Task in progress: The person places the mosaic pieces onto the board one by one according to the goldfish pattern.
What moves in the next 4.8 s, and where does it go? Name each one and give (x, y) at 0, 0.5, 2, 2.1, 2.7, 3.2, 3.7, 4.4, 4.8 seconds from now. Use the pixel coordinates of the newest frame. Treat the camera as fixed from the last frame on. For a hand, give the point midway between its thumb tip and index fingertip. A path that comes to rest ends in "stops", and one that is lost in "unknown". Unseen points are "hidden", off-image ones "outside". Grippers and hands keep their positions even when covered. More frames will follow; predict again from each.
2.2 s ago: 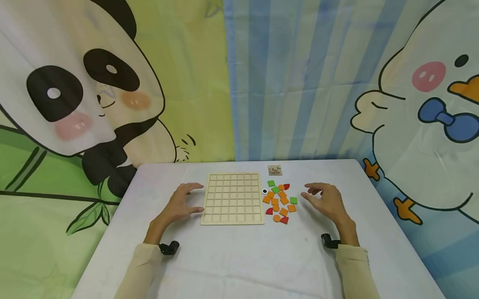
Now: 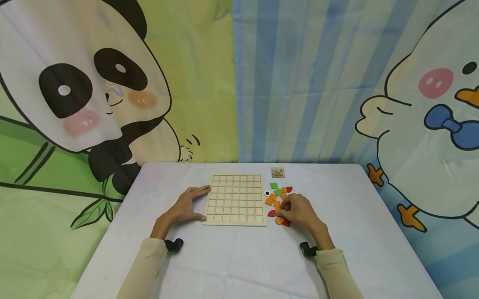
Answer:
orange round mosaic piece: (278, 210) (278, 210) (262, 206) (261, 206) (254, 204) (246, 203) (235, 201) (220, 199) (213, 202)
right hand: (278, 213) (279, 212) (260, 209) (258, 209) (252, 207) (243, 205) (232, 203) (217, 202) (211, 204)

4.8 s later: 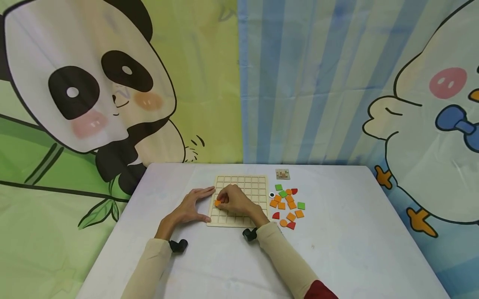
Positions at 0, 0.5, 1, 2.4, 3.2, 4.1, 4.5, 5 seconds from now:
right hand: (215, 205) (214, 204) (213, 204) (257, 192) (288, 190) (286, 192) (287, 191) (281, 185)

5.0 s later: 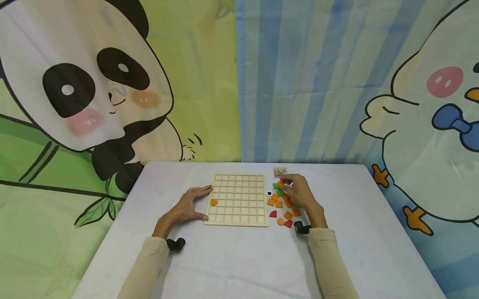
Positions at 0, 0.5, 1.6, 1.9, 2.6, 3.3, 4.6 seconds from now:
orange round mosaic piece: (281, 184) (271, 187) (254, 192) (249, 192) (234, 189) (227, 189) (216, 188)
right hand: (279, 184) (269, 189) (250, 193) (246, 193) (231, 191) (223, 189) (215, 188)

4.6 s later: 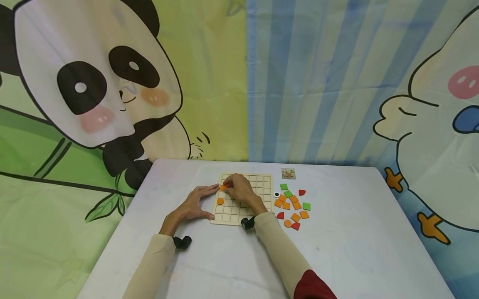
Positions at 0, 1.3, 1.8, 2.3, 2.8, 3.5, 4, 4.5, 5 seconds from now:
orange round mosaic piece: (287, 223) (287, 223) (287, 223) (287, 223) (287, 223) (287, 223) (289, 224) (285, 220) (276, 220)
right hand: (221, 187) (228, 189) (241, 193) (262, 199) (276, 210) (287, 222) (287, 226) (283, 223) (274, 223)

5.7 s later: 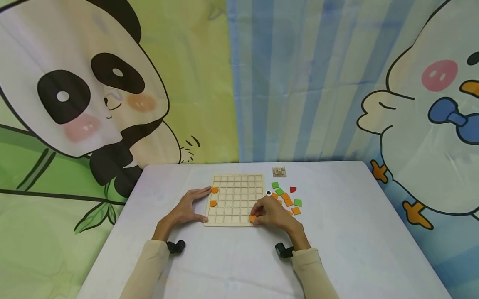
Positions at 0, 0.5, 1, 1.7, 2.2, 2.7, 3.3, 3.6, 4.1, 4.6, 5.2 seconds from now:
orange round mosaic piece: (253, 218) (241, 213) (230, 211) (220, 210) stops
right hand: (251, 222) (238, 215) (226, 212) (217, 211) (217, 211) (232, 204) (268, 208) (273, 213) (272, 216) (272, 218) (268, 212)

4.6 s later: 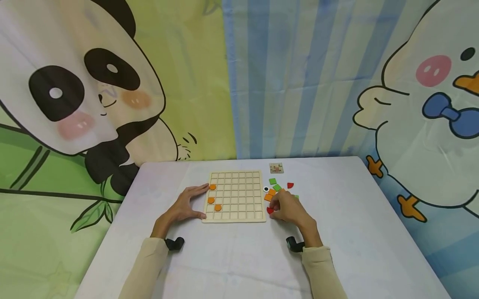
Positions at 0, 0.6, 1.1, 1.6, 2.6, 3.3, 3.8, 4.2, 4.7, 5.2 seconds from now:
red quarter-circle mosaic piece: (270, 210) (267, 205) (250, 207) (236, 206) (226, 207) stops
right hand: (270, 214) (265, 208) (249, 209) (235, 210) (224, 209) (223, 210) (230, 206) (237, 203) (221, 209) (225, 206)

